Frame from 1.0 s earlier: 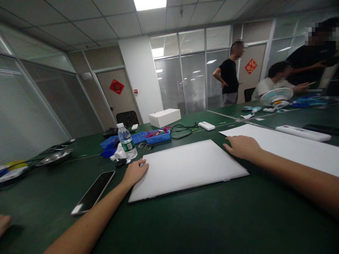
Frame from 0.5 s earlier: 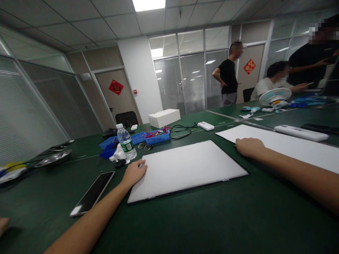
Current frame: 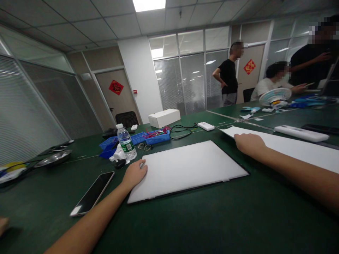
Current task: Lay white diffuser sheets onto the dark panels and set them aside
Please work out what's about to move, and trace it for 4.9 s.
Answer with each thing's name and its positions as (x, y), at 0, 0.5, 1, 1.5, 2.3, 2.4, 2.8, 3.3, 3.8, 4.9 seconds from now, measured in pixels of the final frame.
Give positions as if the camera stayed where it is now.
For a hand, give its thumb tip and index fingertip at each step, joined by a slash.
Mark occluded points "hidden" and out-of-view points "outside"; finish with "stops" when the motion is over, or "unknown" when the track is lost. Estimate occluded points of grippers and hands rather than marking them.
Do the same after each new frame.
opaque white sheet: (281, 147) (222, 155) (212, 160) (208, 161) (192, 167) (190, 167) (185, 168) stops
translucent diffuser sheet: (185, 168) (157, 173) (151, 175) (151, 176) hidden hidden hidden hidden hidden hidden
right hand: (237, 142)/(237, 142) (210, 174)/(210, 173) (208, 180)/(204, 175) (229, 143)/(236, 142) (220, 149)/(220, 143) (219, 150)/(219, 143) (217, 152)/(215, 145) (216, 154)/(214, 150) (214, 178)/(201, 164) (210, 190)/(195, 165)

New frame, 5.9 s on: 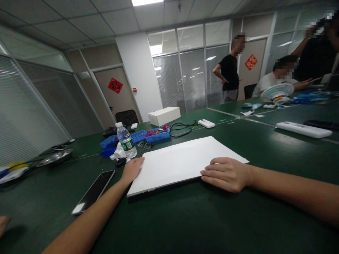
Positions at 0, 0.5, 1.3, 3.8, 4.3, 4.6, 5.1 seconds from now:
dark display panel: (184, 167) (185, 162) (189, 154) (266, 130) (254, 143) (238, 161) (188, 168)
opaque white sheet: (184, 162) (184, 152) (189, 150) hidden hidden (258, 142) (258, 142)
right hand: (212, 183)/(203, 179) (220, 161)/(208, 159) (217, 155)/(212, 151) (268, 120)/(276, 114) unknown

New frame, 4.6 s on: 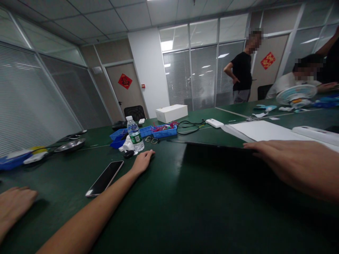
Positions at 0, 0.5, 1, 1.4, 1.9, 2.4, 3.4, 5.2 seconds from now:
dark display panel: (254, 158) (198, 163) (197, 167) stops
opaque white sheet: (281, 134) (281, 134) (286, 143) (293, 144) (288, 144) (195, 165) stops
translucent diffuser sheet: hidden hidden hidden hidden hidden (293, 147) (293, 147) (200, 165)
left hand: (152, 150)/(155, 153) (157, 158)/(158, 152) (158, 155)/(157, 162) (156, 155)/(156, 158) (154, 157)/(155, 153) (156, 155)/(155, 152) (155, 156)/(155, 154) (150, 152)/(154, 152)
right hand: (265, 161)/(250, 150) (221, 164)/(214, 155) (247, 139)/(256, 138) (250, 144)/(254, 141) (247, 138)/(248, 139) unknown

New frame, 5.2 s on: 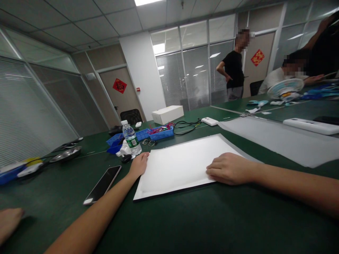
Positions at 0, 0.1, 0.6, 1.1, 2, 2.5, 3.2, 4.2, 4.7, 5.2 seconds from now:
translucent diffuser sheet: (280, 138) (280, 138) (280, 138) (280, 138) (282, 140) (284, 138) (202, 161) (191, 164) stops
translucent diffuser sheet: hidden hidden hidden hidden hidden hidden (283, 139) (283, 139) (282, 138) (255, 146)
left hand: (146, 154)/(149, 154) (146, 154)/(149, 154) (148, 159)/(149, 153) (147, 159)/(149, 154) (147, 159)/(149, 155) (147, 159)/(150, 155) (150, 154)/(151, 157) (151, 160)/(150, 155) stops
right hand: (213, 177)/(210, 176) (213, 179)/(210, 177) (212, 184)/(205, 181) (218, 151)/(212, 145) (243, 139)/(246, 135) (240, 134)/(243, 134) (212, 180)/(206, 178) (212, 185)/(198, 181) (241, 136)/(249, 133) unknown

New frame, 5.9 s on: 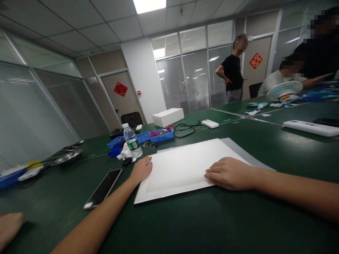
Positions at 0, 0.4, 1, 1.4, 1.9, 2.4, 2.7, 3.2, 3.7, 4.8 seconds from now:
dark display panel: (191, 169) (191, 169) (191, 169) (191, 169) (191, 169) (193, 167) (195, 161) (199, 151) (200, 151) (206, 138)
translucent diffuser sheet: (202, 163) (193, 166) (190, 167) (190, 167) (190, 166) (194, 162) (194, 152) (198, 147) (198, 145) (205, 128)
left hand: (150, 163)/(151, 158) (151, 163)/(151, 158) (147, 163)/(150, 157) (148, 160)/(150, 156) (150, 160)/(151, 156) (150, 159)/(152, 157) (149, 162)/(153, 157) (154, 165)/(157, 160) (156, 162)/(159, 157) (157, 157)/(157, 156)
right hand: (212, 182)/(206, 179) (212, 186)/(202, 183) (216, 196)/(198, 185) (217, 198)/(197, 183) (214, 194)/(196, 174) (217, 179)/(208, 177) (225, 159)/(214, 156) (226, 149)/(219, 143) (225, 148)/(221, 145) (228, 127)/(224, 125)

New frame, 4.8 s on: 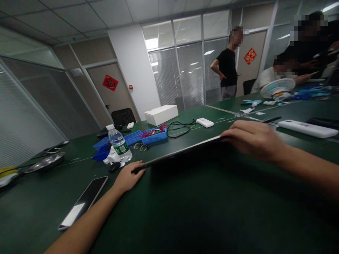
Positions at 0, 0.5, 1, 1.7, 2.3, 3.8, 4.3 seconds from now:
dark display panel: (201, 146) hidden hidden (268, 132) (202, 173) (184, 178) (184, 178)
translucent diffuser sheet: (200, 144) hidden hidden hidden (298, 165) (273, 155) (172, 184)
left hand: (145, 169)/(145, 165) (142, 170)/(143, 165) (141, 173)/(142, 167) (138, 175)/(140, 169) (128, 166)/(133, 166) (138, 174)/(140, 167) (135, 172)/(139, 168)

